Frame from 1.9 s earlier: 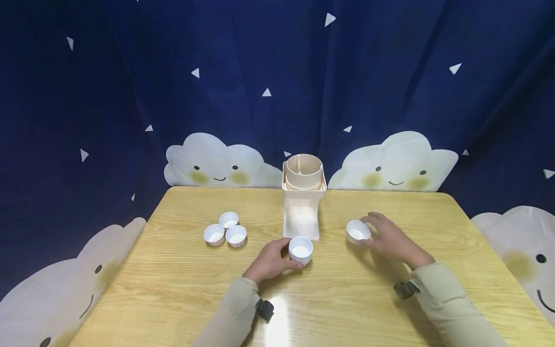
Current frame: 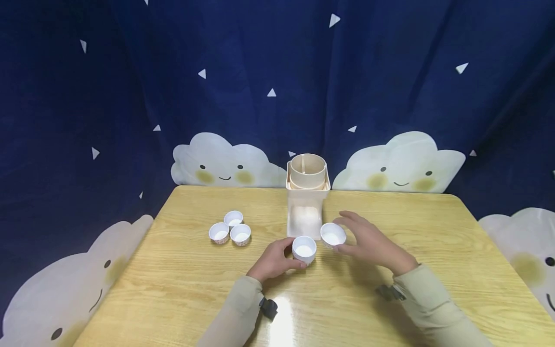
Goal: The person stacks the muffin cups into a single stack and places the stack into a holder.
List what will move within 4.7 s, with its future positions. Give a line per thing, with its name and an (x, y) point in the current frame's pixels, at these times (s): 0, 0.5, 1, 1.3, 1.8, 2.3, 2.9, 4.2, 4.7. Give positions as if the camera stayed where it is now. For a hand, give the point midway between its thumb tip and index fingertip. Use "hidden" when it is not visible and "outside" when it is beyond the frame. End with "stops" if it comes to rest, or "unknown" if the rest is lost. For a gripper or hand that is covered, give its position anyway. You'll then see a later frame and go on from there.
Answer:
white paper muffin cup: (333, 235) (319, 234) (309, 241) (308, 244) (307, 244) (305, 246) stops
left hand: (308, 253) (308, 253) (308, 254) (308, 253) (308, 253) (308, 253) (308, 253) (290, 250) (274, 250)
right hand: (337, 235) (323, 233) (313, 241) (313, 243) (311, 243) (311, 241) (313, 241) (321, 244) (317, 248)

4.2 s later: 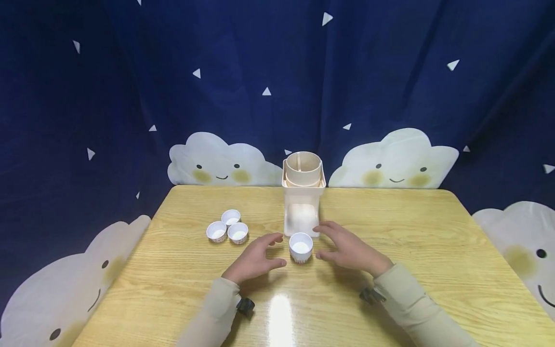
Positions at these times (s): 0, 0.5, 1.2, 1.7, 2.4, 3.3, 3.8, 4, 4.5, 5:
left hand: (287, 247) (271, 248) (259, 262) (254, 262) (245, 255) (224, 244) (210, 230) (212, 229) (218, 229) (218, 229)
right hand: (317, 241) (313, 245) (302, 245) stops

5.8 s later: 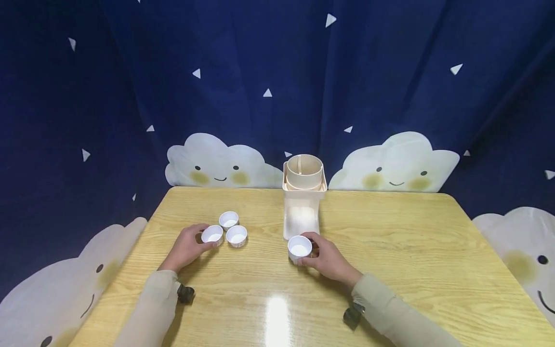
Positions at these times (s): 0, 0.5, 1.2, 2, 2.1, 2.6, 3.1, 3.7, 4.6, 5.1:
white paper muffin cup: (212, 235) (219, 229) (252, 229) (288, 233) (291, 234) (298, 243) stops
left hand: (216, 235) (223, 228) (255, 230) (289, 232) (293, 233) (301, 242) (301, 243) (302, 243) (291, 236) (280, 233)

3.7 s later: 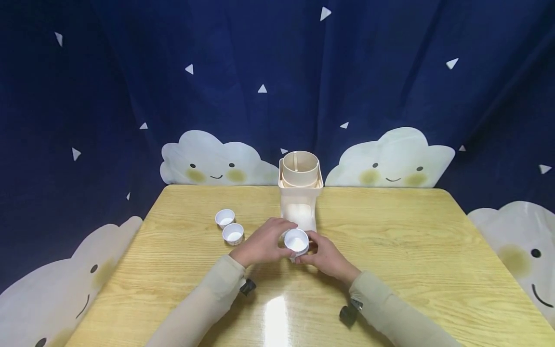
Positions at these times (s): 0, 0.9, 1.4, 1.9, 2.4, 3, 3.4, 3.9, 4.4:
left hand: (298, 241) (287, 234) (276, 231) (249, 225) (231, 228) (235, 234) stops

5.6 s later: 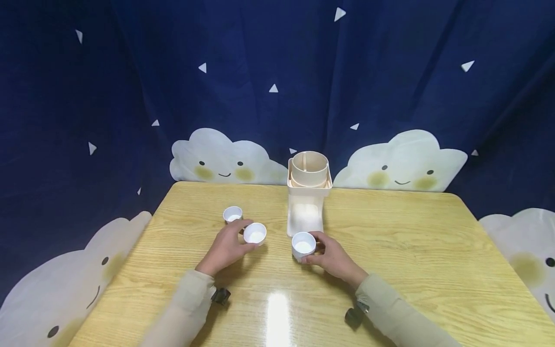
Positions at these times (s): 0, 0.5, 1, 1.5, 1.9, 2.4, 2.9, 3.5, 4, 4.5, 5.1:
white paper muffin cup: (255, 234) (266, 233) (283, 232) (299, 235) (302, 237) (302, 239) (303, 241) stops
left hand: (258, 234) (269, 233) (287, 233) (302, 233) (305, 236) (304, 238) (305, 240) (306, 239) (303, 234) (291, 230) (267, 220)

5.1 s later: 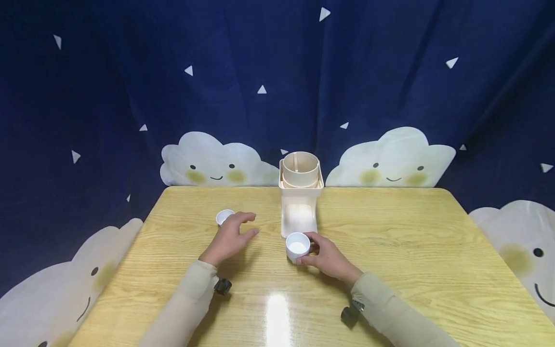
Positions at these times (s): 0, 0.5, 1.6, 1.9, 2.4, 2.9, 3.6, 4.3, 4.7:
white paper muffin cup: (225, 218) (225, 218) (225, 218) (226, 218) (225, 218) (226, 219) (238, 219) (274, 228) (290, 233)
left hand: (260, 222) (238, 210) (229, 215) (229, 216) (229, 217) (230, 219) (242, 219) (278, 228) (292, 232)

